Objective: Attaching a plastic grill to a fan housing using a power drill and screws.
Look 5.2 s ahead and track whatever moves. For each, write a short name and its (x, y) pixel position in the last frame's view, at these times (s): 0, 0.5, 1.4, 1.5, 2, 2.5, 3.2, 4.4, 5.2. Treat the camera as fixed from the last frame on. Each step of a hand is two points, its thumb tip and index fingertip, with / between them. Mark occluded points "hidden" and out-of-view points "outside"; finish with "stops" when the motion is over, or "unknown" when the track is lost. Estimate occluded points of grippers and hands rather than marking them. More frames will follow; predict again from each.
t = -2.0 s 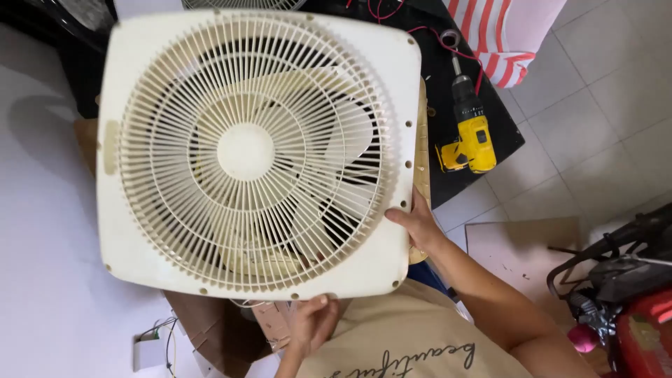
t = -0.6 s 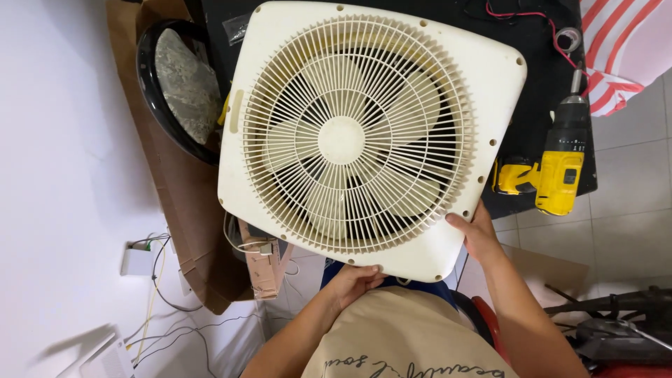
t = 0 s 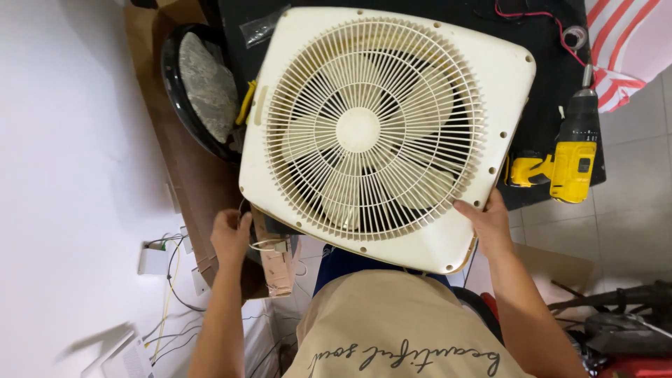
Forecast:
white square plastic fan grill: (359, 130) (360, 124) (365, 130) (368, 133) (377, 143) (378, 142) (376, 143) (381, 142) (368, 146)
left hand: (248, 215)/(237, 214) (255, 187)/(234, 182) (267, 201)/(242, 195) (269, 204)/(243, 197) (270, 210)/(243, 192) (270, 212)/(246, 194) (266, 213)/(244, 196) (270, 209)/(249, 193) (272, 213)/(246, 196)
right hand: (450, 205)/(476, 183) (448, 199)/(474, 185) (466, 199)/(495, 187) (466, 201)/(493, 190) (458, 210)/(487, 199) (457, 208)/(484, 191) (468, 212)/(489, 193) (474, 207)/(493, 190) (472, 217)/(488, 206)

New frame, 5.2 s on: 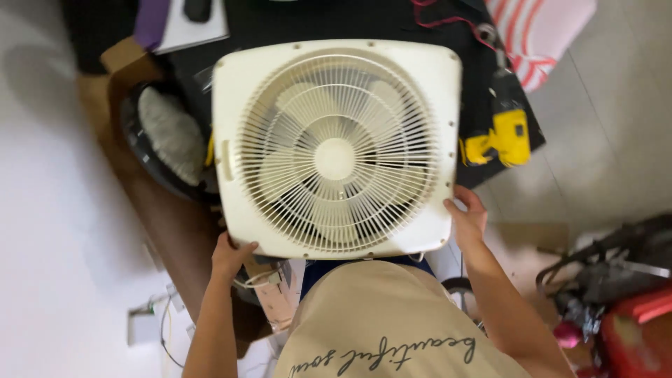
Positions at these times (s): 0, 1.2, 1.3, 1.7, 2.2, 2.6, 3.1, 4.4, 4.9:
white square plastic fan grill: (335, 159) (348, 152) (352, 151) (359, 162) (329, 165) (313, 165) (314, 166) (318, 172) (323, 170)
left hand: (259, 242)/(230, 234) (365, 194)/(368, 156) (378, 183)/(369, 142) (382, 97)/(366, 56) (281, 55)/(251, 59) (233, 66)/(206, 84) (236, 64)/(211, 88) (234, 70)/(213, 90) (240, 68)/(222, 88)
right hand: (444, 201)/(456, 188) (422, 249)/(437, 231) (423, 245)/(435, 231) (421, 247)/(433, 233) (421, 253)/(432, 240) (423, 254)/(434, 243) (423, 256)/(437, 246) (426, 257)/(440, 245) (429, 256)/(443, 245)

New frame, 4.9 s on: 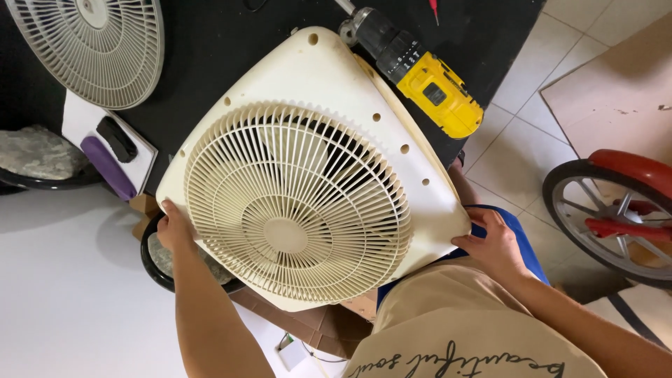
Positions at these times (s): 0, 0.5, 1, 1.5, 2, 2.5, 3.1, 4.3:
white square plastic fan grill: (287, 233) (293, 229) (299, 222) (290, 229) (287, 230) (296, 221) (295, 221) (281, 232)
left hand: (163, 200)/(174, 215) (172, 208)/(175, 219) (183, 210)/(187, 220) (180, 220)/(189, 228) (237, 271)/(249, 268) (237, 268)/(249, 271) (235, 271)/(244, 272) (271, 299)/(272, 295)

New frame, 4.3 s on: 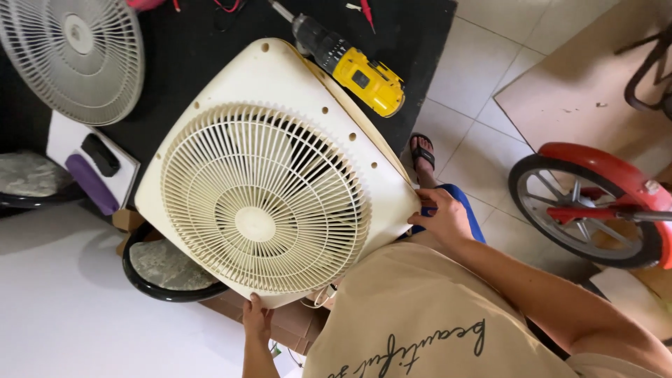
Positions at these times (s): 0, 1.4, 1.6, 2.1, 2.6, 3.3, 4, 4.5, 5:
white square plastic fan grill: (256, 222) (261, 220) (255, 224) (234, 247) (240, 246) (225, 266) (247, 217) (250, 217) (255, 216)
yellowed fan housing with blades: (281, 176) (282, 179) (286, 174) (277, 164) (274, 162) (263, 175) (280, 157) (264, 177) (279, 173)
left hand: (252, 294)/(254, 293) (255, 289)/(254, 292) (258, 293)/(254, 290) (262, 290)/(261, 279) (269, 297)/(265, 277) (266, 305)/(255, 279) (274, 274)/(259, 272) (276, 293)/(245, 300) (312, 285)/(274, 269)
right hand: (411, 221)/(416, 192) (377, 173)/(388, 142) (404, 190)/(415, 162) (409, 190)/(423, 184) (422, 165)/(440, 159) (407, 188)/(425, 183) (429, 174)/(435, 164) (408, 214)/(397, 189) (409, 215)/(398, 184)

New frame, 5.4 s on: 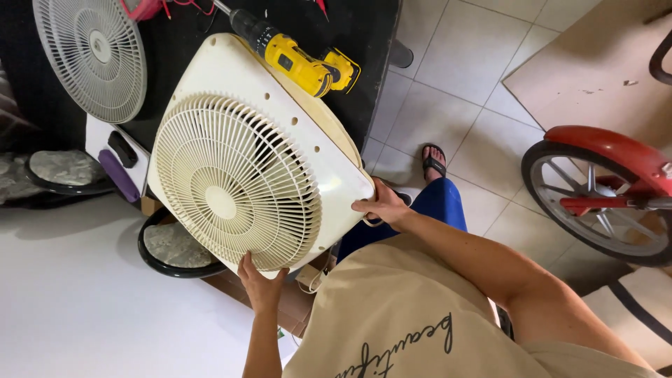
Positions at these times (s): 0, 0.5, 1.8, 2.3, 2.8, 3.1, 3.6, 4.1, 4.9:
white square plastic fan grill: (222, 201) (222, 200) (223, 203) (223, 200) (180, 218) (152, 229) (232, 201) stops
yellowed fan housing with blades: (262, 163) (266, 161) (251, 166) (245, 171) (245, 171) (245, 171) (253, 167) stops
yellow and black cordless drill: (289, 59) (289, 59) (289, 59) (289, 59) (301, 43) (294, 145) (298, 284) (351, 255) (360, 237)
left hand: (286, 269)/(248, 253) (285, 267)/(246, 252) (298, 265)/(258, 251) (301, 262)/(260, 249) (293, 233)/(268, 223) (318, 181)/(274, 135) (299, 296)/(295, 270) (347, 268)/(335, 250) (362, 257)/(346, 245)
right hand: (354, 206)/(358, 185) (346, 209)/(360, 187) (356, 197)/(374, 176) (342, 95)/(363, 69) (300, 75)/(310, 47) (281, 194)/(289, 157) (351, 190)/(369, 169) (359, 187)/(369, 172) (356, 189)/(367, 177)

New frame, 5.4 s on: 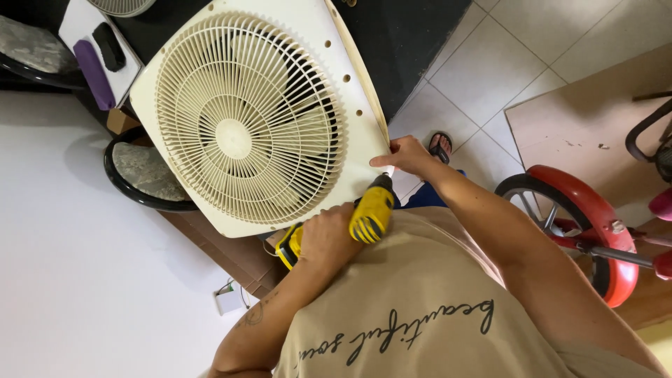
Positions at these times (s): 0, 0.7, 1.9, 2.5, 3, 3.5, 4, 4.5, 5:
yellowed fan housing with blades: (262, 112) (262, 114) (261, 117) (261, 117) (261, 116) (259, 119) (260, 119) (266, 127) (268, 128)
yellow and black cordless drill: (373, 211) (374, 218) (371, 210) (372, 204) (368, 207) (322, 233) (305, 233) (332, 202) (336, 209)
left hand: (361, 228)/(350, 218) (359, 234)/(352, 219) (361, 227)/(351, 220) (364, 223)/(352, 215) (358, 225)/(348, 216) (321, 259)/(311, 241) (307, 246)/(301, 240) (350, 202)/(347, 217) (355, 207)/(350, 217)
right hand: (370, 164)/(380, 157) (370, 164)/(381, 155) (369, 165)/(380, 159) (368, 165)/(380, 158) (369, 163)/(379, 155) (374, 158)/(388, 150) (361, 106)/(383, 82) (353, 69)/(352, 51) (294, 4)/outside

